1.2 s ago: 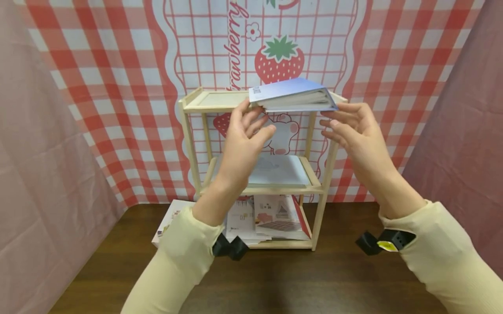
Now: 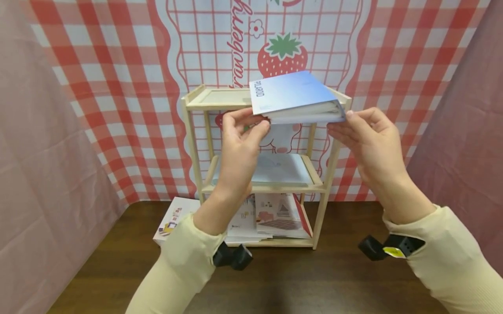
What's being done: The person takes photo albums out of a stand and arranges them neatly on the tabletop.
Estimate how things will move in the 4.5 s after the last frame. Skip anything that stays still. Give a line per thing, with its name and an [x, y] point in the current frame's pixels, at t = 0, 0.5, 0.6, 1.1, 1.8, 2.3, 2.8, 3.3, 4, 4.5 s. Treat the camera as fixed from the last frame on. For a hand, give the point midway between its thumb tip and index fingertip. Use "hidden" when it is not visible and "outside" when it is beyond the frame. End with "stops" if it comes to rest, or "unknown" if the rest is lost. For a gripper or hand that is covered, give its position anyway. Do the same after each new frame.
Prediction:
blue gradient Polaroid photo album: [296, 96] [293, 97] [293, 97] [292, 99] [292, 102] [293, 106] [295, 112] [299, 117] [302, 120] [312, 125]
left hand: [264, 116] [259, 123] [259, 124] [262, 124] [263, 133] [264, 141] [266, 147] [271, 154] [275, 158] [284, 164]
right hand: [350, 117] [350, 124] [347, 126] [341, 123] [339, 129] [335, 137] [336, 145] [339, 149] [342, 152] [353, 159]

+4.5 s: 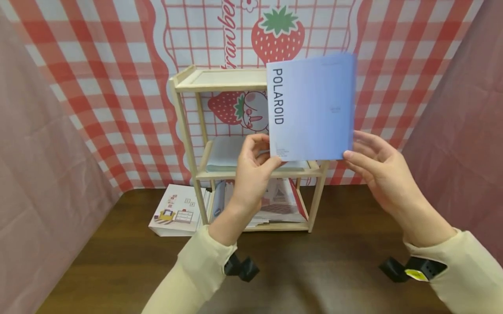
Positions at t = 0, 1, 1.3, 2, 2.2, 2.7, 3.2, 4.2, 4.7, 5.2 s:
blue gradient Polaroid photo album: [310, 108] [333, 125] [340, 131] [348, 141] [352, 143] [361, 152] [366, 161] [365, 180] [362, 188] [357, 196]
left hand: [281, 150] [303, 163] [309, 168] [321, 177] [324, 178] [331, 184] [334, 189] [338, 204] [340, 209] [341, 209]
right hand: [352, 143] [374, 159] [379, 164] [387, 173] [390, 174] [396, 183] [397, 192] [397, 207] [394, 212] [389, 217]

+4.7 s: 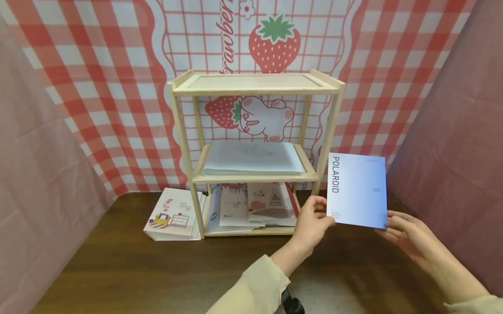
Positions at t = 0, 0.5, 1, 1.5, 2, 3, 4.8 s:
blue gradient Polaroid photo album: [357, 191] [351, 200] [345, 206] [340, 207] [333, 211] [333, 214] [325, 211]
left hand: [336, 212] [336, 212] [331, 213] [327, 217] [323, 220] [323, 224] [323, 229]
right hand: [388, 215] [383, 219] [378, 222] [372, 223] [365, 222] [361, 221] unknown

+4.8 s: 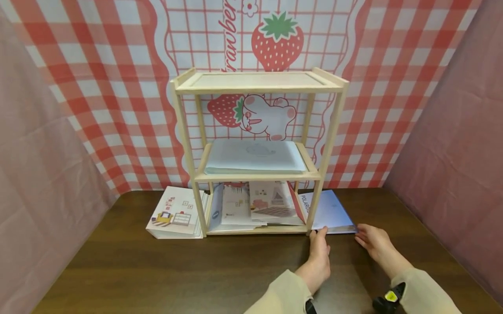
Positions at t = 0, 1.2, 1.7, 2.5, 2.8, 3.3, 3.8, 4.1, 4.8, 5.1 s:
blue gradient Polaroid photo album: [328, 211] [317, 214] stops
left hand: [325, 228] [342, 237] [344, 231] [302, 206] [288, 202] [267, 192] [241, 180] [227, 174] [222, 170] [224, 170]

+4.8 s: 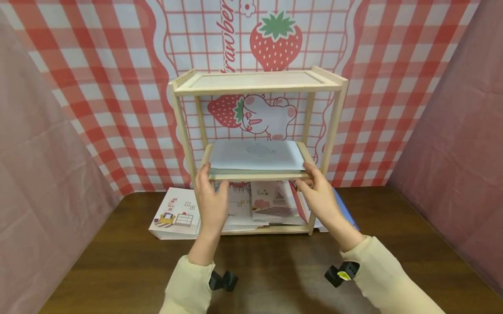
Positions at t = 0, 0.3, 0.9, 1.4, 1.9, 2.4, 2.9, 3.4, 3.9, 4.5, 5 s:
pale blue whale photo album: [256, 156] [257, 156] [256, 156] [257, 157] [257, 161] [256, 164] [256, 164] [256, 164] [257, 168] [256, 175] [254, 181]
left hand: [222, 170] [224, 170] [226, 168] [226, 173] [222, 178] [219, 180] [218, 175] [217, 179] [213, 184] [214, 188] [214, 188]
right hand: [304, 170] [303, 170] [305, 168] [305, 169] [310, 173] [311, 175] [309, 173] [310, 175] [312, 183] [312, 190] [305, 199]

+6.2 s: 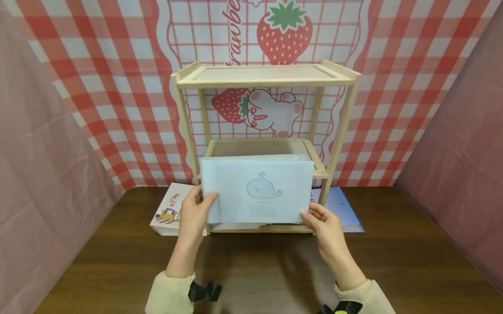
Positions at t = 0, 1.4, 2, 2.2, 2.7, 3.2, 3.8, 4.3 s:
pale blue whale photo album: [256, 190] [237, 211] [235, 219] [232, 222] [226, 229] [218, 240] [209, 252] [208, 261]
left hand: [218, 187] [202, 192] [200, 194] [198, 197] [191, 203] [184, 212] [177, 218] [177, 229]
right hand: [305, 208] [286, 230] [280, 235] [278, 238] [273, 239] [266, 248] [256, 260] [253, 267]

